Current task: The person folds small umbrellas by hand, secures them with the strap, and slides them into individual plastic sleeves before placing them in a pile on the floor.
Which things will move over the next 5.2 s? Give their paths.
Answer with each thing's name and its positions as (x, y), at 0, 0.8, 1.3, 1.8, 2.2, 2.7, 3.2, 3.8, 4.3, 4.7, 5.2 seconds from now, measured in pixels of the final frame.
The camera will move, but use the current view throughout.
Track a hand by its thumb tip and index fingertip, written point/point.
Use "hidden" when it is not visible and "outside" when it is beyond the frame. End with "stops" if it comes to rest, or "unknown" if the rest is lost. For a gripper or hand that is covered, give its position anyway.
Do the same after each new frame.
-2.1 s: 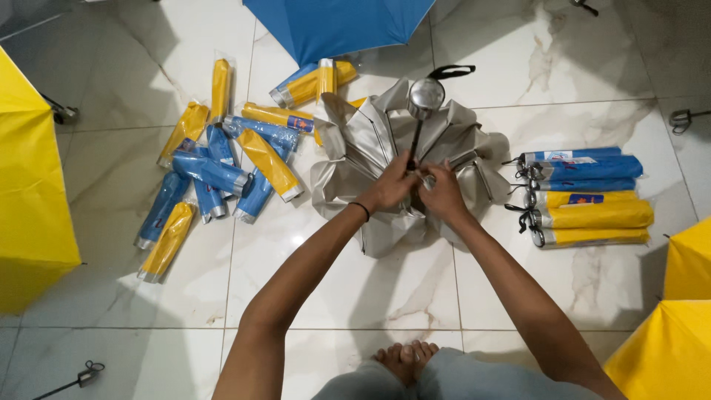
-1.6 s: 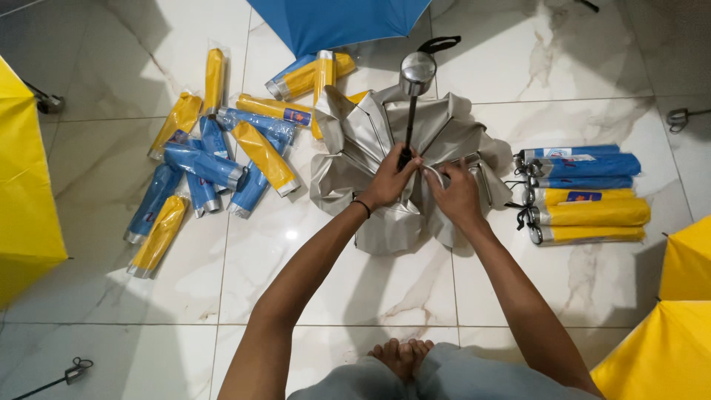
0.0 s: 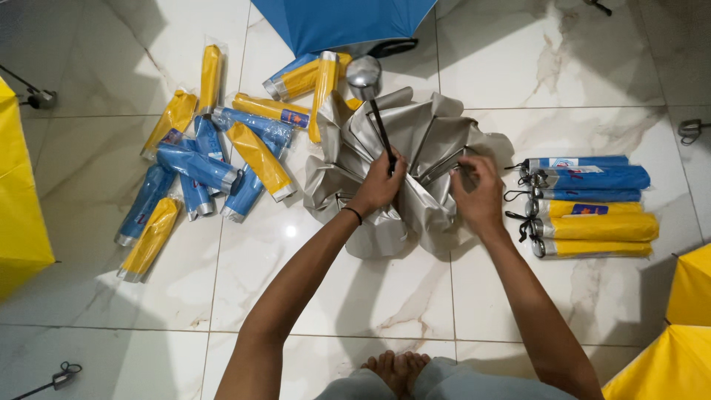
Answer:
left hand: (401, 156)/(401, 162) (401, 151)/(402, 154) (393, 145)/(400, 149) (394, 144)/(398, 150) (392, 143)/(396, 148) (384, 141)/(389, 146) (419, 163)/(416, 166) (421, 171)/(418, 171) (421, 170)/(417, 171) (411, 165)/(410, 165) (409, 162)/(408, 164)
right hand: (453, 174)/(461, 159) (444, 192)/(448, 191) (448, 205)/(448, 193) (456, 191)/(453, 189) (446, 216)/(442, 225) (459, 217)/(446, 212) (430, 197)/(422, 185) (410, 208)/(413, 190) (447, 176)/(447, 180) (489, 166)/(488, 164) (459, 183)/(459, 180)

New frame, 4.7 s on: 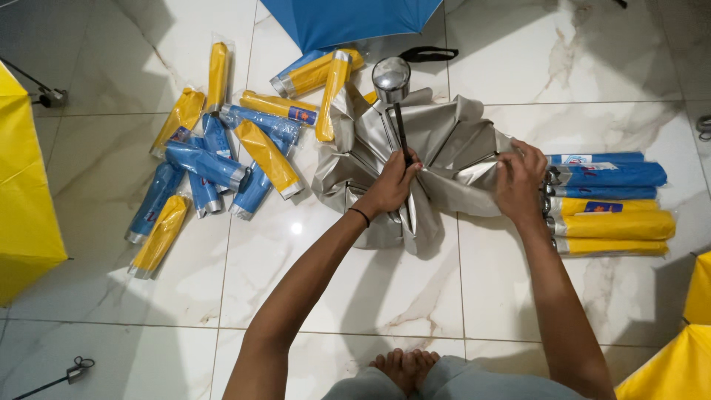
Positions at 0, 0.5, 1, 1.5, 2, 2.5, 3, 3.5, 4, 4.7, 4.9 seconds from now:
left hand: (420, 162)/(419, 162) (418, 159)/(417, 161) (417, 159)/(416, 160) (418, 158)/(418, 160) (425, 162)/(422, 161) (425, 162)/(425, 161) (425, 158)/(426, 158) (428, 164)/(423, 166) (431, 152)/(416, 167) (422, 143)/(418, 166) (412, 141)/(409, 163)
right hand: (500, 163)/(499, 161) (469, 180)/(469, 177) (504, 167)/(504, 167) (494, 176)/(491, 170) (480, 168)/(493, 147) (443, 197)/(430, 164) (453, 199)/(441, 202) (411, 209)/(424, 176) (392, 220)/(408, 186) (465, 210)/(459, 202) (479, 195)/(477, 190)

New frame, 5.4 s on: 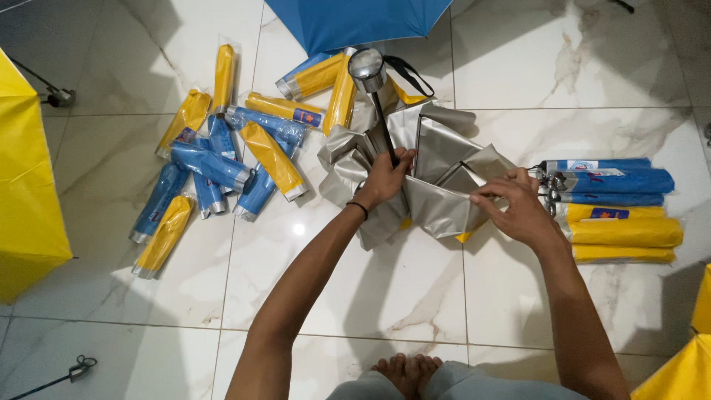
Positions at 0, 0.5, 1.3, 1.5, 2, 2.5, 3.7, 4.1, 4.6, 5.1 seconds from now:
left hand: (413, 146)/(410, 168) (410, 144)/(409, 166) (415, 147)/(413, 168) (407, 143)/(407, 164) (397, 137)/(403, 156) (393, 134)/(400, 154) (423, 154)/(419, 174) (425, 169)/(415, 175) (422, 162)/(411, 180) (427, 161)/(414, 177)
right hand: (476, 200)/(475, 198) (469, 202)/(470, 201) (479, 206)/(477, 204) (486, 191)/(495, 178) (469, 192)/(469, 211) (490, 205)/(487, 204) (457, 180)/(456, 165) (427, 195)/(427, 178) (416, 213)/(419, 188) (416, 216)/(418, 187)

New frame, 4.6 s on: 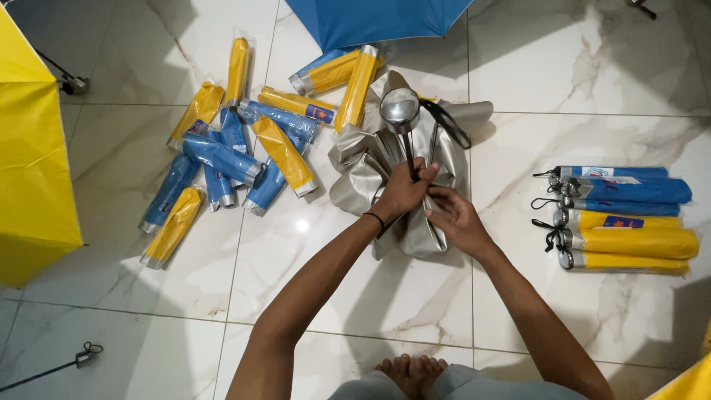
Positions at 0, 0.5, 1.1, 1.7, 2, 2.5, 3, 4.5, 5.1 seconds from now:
left hand: (435, 162)/(422, 180) (439, 161)/(425, 177) (423, 149)/(426, 164) (440, 162)/(432, 177) (443, 164)/(432, 181) (439, 162)/(430, 181) (428, 159)/(421, 178) (419, 169)/(415, 183) (418, 167)/(416, 180)
right hand: (427, 213)/(430, 189) (426, 217)/(429, 187) (451, 226)/(447, 186) (426, 220)/(433, 191) (408, 225)/(428, 194) (453, 200)/(445, 181) (473, 193)/(475, 191) (468, 194)/(469, 192) (475, 196)/(476, 194)

